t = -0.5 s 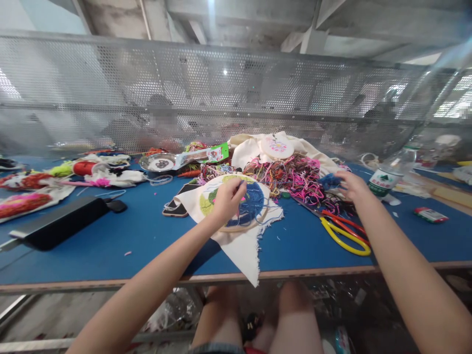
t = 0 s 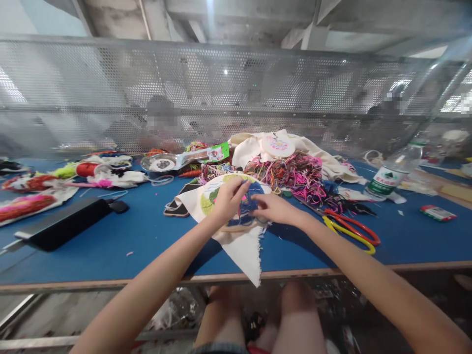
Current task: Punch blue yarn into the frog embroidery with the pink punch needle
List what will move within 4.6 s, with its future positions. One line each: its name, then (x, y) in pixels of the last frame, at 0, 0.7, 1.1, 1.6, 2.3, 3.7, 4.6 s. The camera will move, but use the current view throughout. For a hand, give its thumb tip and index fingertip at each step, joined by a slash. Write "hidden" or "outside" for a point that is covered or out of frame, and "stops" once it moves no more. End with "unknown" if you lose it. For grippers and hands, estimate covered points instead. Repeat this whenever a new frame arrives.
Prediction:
frog embroidery in wooden hoop: (235, 203) (235, 203) (235, 203) (237, 197) (250, 192) stops
pink punch needle: (240, 206) (240, 204) (244, 199) (249, 194) (256, 197) (260, 197) (262, 196)
left hand: (250, 182)/(241, 196) (248, 181)/(255, 180) (241, 182)/(235, 177) (217, 215)/(212, 221) (236, 213)/(228, 195) (236, 213)/(227, 191) (237, 212)/(228, 191)
right hand: (250, 214)/(249, 207) (303, 181)/(302, 176) (238, 204)/(242, 212) (243, 198)/(245, 209) (248, 209)/(246, 209) stops

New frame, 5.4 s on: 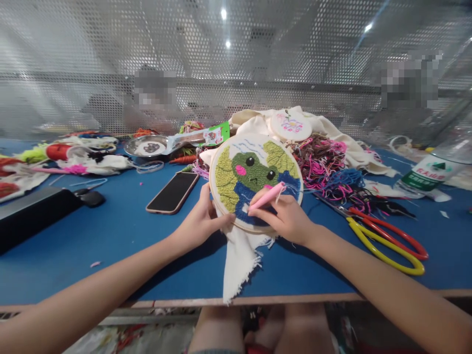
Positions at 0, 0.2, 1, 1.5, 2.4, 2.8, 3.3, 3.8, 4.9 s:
pink punch needle: (268, 197) (274, 191) (273, 194) (266, 212) (261, 211) (273, 189) (260, 208) (275, 187) (270, 193)
left hand: (236, 213)/(225, 182) (236, 214)/(226, 182) (238, 214)/(226, 182) (240, 221)/(226, 185) (238, 217)/(225, 184) (239, 216)/(226, 192) (240, 220)/(225, 194) stops
right hand: (251, 212)/(250, 212) (255, 206)/(253, 206) (255, 208)/(252, 208) (247, 221)/(244, 218) (245, 216)/(243, 215) (250, 204)/(253, 205) (243, 214)/(245, 216) (254, 201)/(256, 200) (251, 206)/(250, 204)

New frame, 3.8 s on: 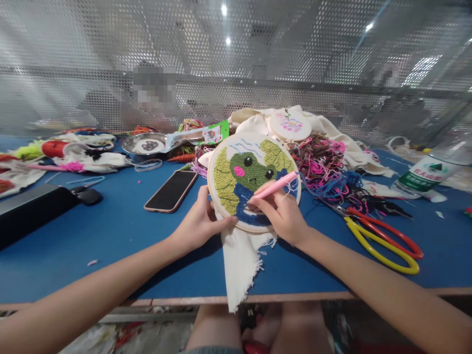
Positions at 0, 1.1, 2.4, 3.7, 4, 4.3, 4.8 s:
pink punch needle: (274, 187) (269, 193) (276, 184) (273, 204) (278, 200) (285, 196) (282, 199)
left hand: (237, 219)/(223, 196) (239, 221)/(225, 196) (239, 220)/(226, 194) (234, 222)/(236, 217) stops
right hand: (253, 201)/(255, 200) (250, 205)/(249, 203) (257, 195)/(258, 193) (251, 214)/(253, 212) (255, 211)/(257, 214) (260, 208)/(262, 210) (259, 211)/(262, 213)

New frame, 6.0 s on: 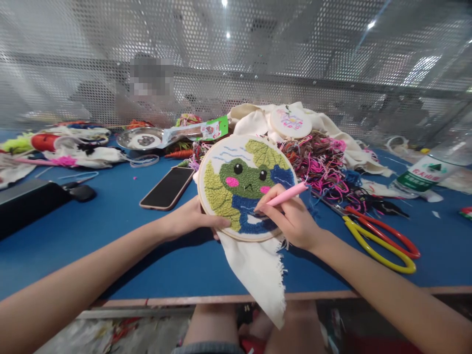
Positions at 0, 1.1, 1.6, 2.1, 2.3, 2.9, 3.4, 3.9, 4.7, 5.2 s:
frog embroidery in wooden hoop: (248, 188) (246, 187) (248, 189) (249, 199) stops
pink punch needle: (285, 196) (266, 208) (288, 196) (274, 200) stops
left hand: (232, 225)/(236, 217) (234, 228)/(235, 220) (234, 223)/(236, 219) (193, 180)/(172, 158) (191, 181)/(172, 159) (170, 167)/(150, 155) (169, 168)/(151, 159) (177, 201)/(165, 167) (165, 201)/(160, 169) (166, 203)/(157, 167)
right hand: (262, 206)/(261, 212) (251, 216)/(254, 217) (262, 207)/(264, 212) (257, 210)/(258, 216) stops

